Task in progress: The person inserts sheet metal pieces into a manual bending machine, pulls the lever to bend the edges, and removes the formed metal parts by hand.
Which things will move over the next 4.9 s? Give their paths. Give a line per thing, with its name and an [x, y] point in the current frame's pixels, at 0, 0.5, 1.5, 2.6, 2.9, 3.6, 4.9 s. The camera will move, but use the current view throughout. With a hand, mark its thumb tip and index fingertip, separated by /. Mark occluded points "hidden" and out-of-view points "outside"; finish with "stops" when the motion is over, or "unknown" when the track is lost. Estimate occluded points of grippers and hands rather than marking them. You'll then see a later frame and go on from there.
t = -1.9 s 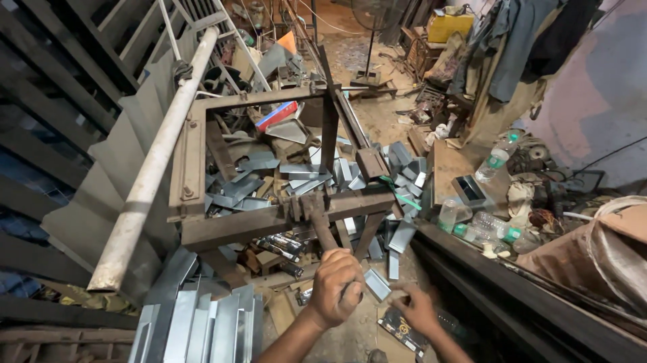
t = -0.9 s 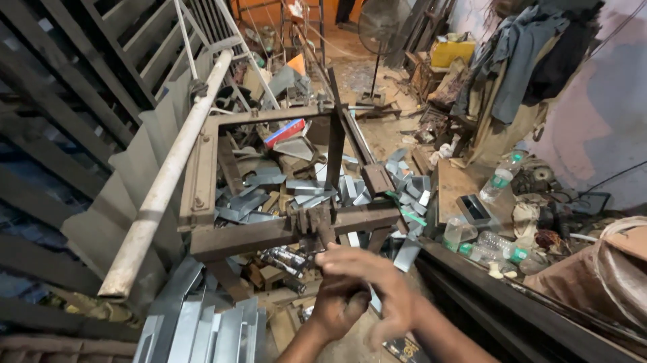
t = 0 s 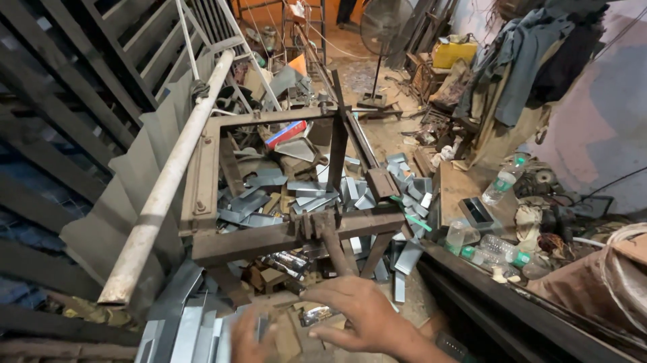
rusty pipe lever handle: [342, 264] [342, 265] [333, 270] [332, 266] [330, 265] [321, 260] [318, 264]
left hand: [273, 325]/[265, 303] [195, 355]/[169, 349] outside [178, 352]/[166, 357] [185, 348]/[175, 346] outside/[162, 358] outside/[183, 355]
right hand: [315, 333]/[309, 294] [315, 321]/[313, 293] [315, 319]/[317, 292] [322, 302]/[325, 280] [331, 295]/[329, 281] [332, 286]/[337, 266] [328, 289]/[336, 272]

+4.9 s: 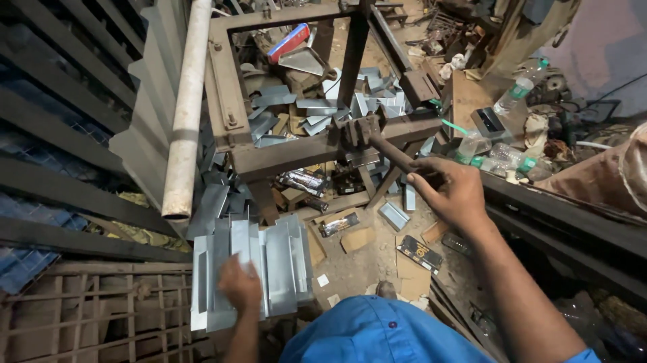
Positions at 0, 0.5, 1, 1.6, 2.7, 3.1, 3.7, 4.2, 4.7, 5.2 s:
rusty pipe lever handle: [396, 155] [397, 154] [406, 154] [407, 153] [412, 155] [412, 158] [416, 159] stops
galvanized sheet metal channel: [286, 262] [284, 256] [284, 252] [285, 245] [281, 250] [286, 245] [294, 237] [287, 215] [321, 215] [324, 218]
left hand: [253, 265]/[239, 257] [296, 273]/[267, 266] [300, 269]/[258, 271] [299, 259]/[266, 261] [296, 268]/[266, 275] unknown
right hand: [410, 177]/[414, 162] [404, 181]/[408, 167] [407, 184]/[409, 171] [408, 186]/[409, 175] [407, 189]/[409, 180] [407, 192]/[408, 181] [411, 192]/[411, 181] [421, 185]/[418, 180] [421, 181]/[417, 179] [425, 181]/[420, 180]

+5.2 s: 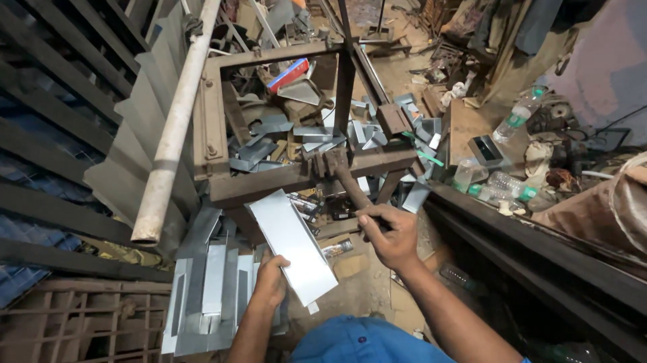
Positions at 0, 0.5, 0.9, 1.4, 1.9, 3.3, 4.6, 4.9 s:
rusty pipe lever handle: [356, 194] [356, 197] [357, 199] [359, 197] [358, 195] [321, 70] [326, 74] [325, 75]
galvanized sheet metal channel: [291, 247] [295, 248] [298, 249] [299, 247] [300, 238] [325, 229] [347, 222] [344, 219]
left hand: [286, 262]/[282, 242] [288, 262]/[285, 244] [289, 259]/[288, 245] [290, 259]/[289, 247] [289, 239]/[290, 233] [314, 229]/[308, 230] [334, 216]/[328, 215] [329, 210]/[331, 209]
right hand: [361, 216]/[359, 215] [364, 223]/[361, 222] [364, 224]/[360, 224] [365, 224]/[362, 224] [359, 233]/[362, 231] [314, 108]/[322, 109] [319, 114]/[333, 97] [318, 115]/[332, 95]

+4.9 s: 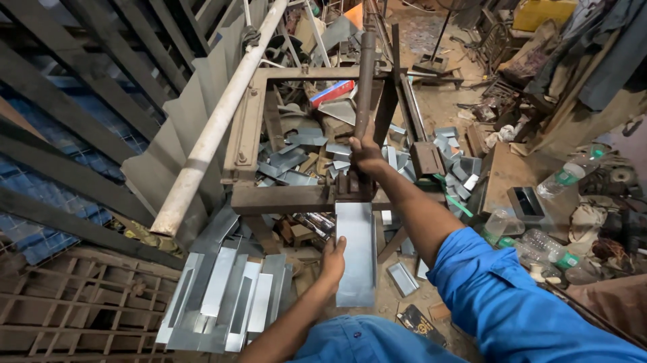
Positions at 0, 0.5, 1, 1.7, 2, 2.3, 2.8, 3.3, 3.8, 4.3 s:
rusty pipe lever handle: [364, 101] [365, 97] [368, 102] [373, 123] [371, 131] [369, 134] [367, 144] [371, 160] [378, 220] [377, 218]
galvanized sheet metal channel: [355, 252] [355, 245] [352, 239] [353, 237] [351, 240] [350, 240] [346, 283] stops
left hand: [343, 237]/[346, 236] [343, 224]/[342, 224] [339, 222]/[331, 218] [339, 216]/[334, 214] [337, 218]/[334, 217] [340, 219]/[336, 219] [375, 77]/[377, 82] [411, 102]/[402, 101] [413, 237]/[403, 229] [410, 221]/[408, 222]
right hand: [350, 139]/[367, 121] [351, 141]/[367, 127] [353, 148]/[355, 150] [367, 83]/[377, 75] [368, 75]/[374, 78] [368, 87]/[367, 100] [374, 101]/[371, 99] [380, 115]/[381, 105] [410, 203]/[407, 204] [388, 215]/[393, 200]

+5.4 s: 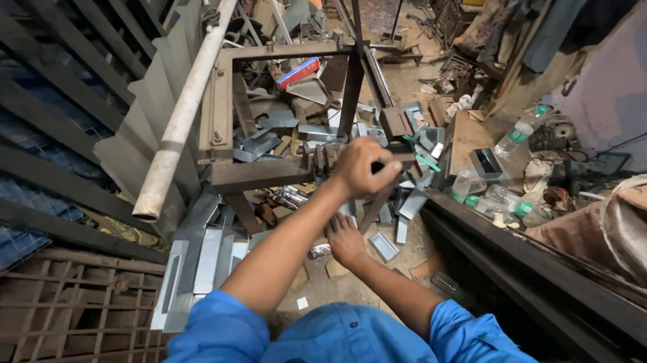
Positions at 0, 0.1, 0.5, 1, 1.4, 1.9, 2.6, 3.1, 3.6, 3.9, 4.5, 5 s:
rusty pipe lever handle: [359, 161] [357, 152] [351, 127] [348, 116] [350, 107] [346, 94] [347, 91] [344, 85] [348, 83] [349, 79] [349, 86] [349, 90]
galvanized sheet metal channel: [344, 207] [345, 204] [342, 196] [339, 191] [342, 185] [339, 180] [333, 168] [335, 168] [343, 169] [345, 164] [345, 170] [343, 175]
left hand: [397, 166]/[387, 169] [397, 146]/[389, 153] [391, 75]/[382, 99] [373, 46]/[376, 61] [374, 36]/[372, 53] [364, 7]/[365, 36] [368, 9]/[365, 9] outside/[362, 19] outside/[356, 7] outside/[360, 11] outside/[358, 8] [367, 3]/[362, 15]
right hand: [333, 239]/[330, 222] [335, 235]/[330, 216] [336, 228]/[331, 213] [332, 219]/[330, 211] [337, 219]/[333, 206] [333, 212]/[330, 205] [337, 196]/[337, 195] [339, 196]/[339, 195] [334, 200]/[330, 192] [335, 199]/[333, 192] [340, 207]/[334, 199] [333, 212]/[334, 212]

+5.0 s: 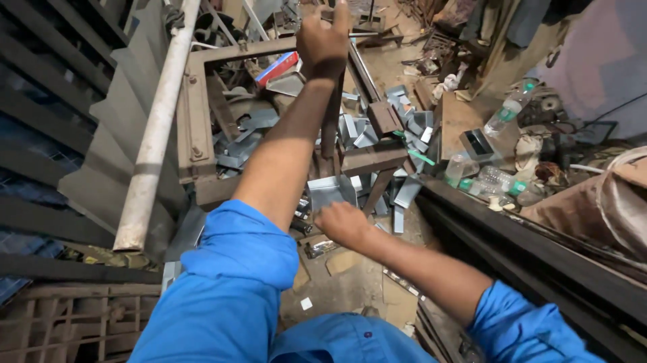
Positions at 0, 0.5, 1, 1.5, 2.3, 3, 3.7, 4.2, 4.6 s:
rusty pipe lever handle: [332, 101] [327, 100] [351, 190] [354, 231] [354, 231] [346, 209] [339, 193] [314, 66] [311, 59]
galvanized sheet metal channel: [333, 195] [312, 263] [391, 232] [404, 173] [317, 193] [306, 209] [281, 234] [325, 235] [335, 222]
left hand: [343, 2]/[338, 14] outside/[327, 10] [369, 191]/[365, 187] [352, 237]/[331, 196] [300, 239]/[301, 237] [248, 206]/[289, 203] [257, 232]/[269, 235] [305, 229]/[309, 232] [315, 216]/[317, 216]
right hand: [326, 226]/[327, 225] [323, 262]/[321, 261] [404, 228]/[405, 223] [457, 203]/[456, 194] [404, 212]/[387, 181] [320, 243]/[330, 192] [357, 206]/[352, 198] [305, 76]/[318, 44] [307, 97]/[317, 60]

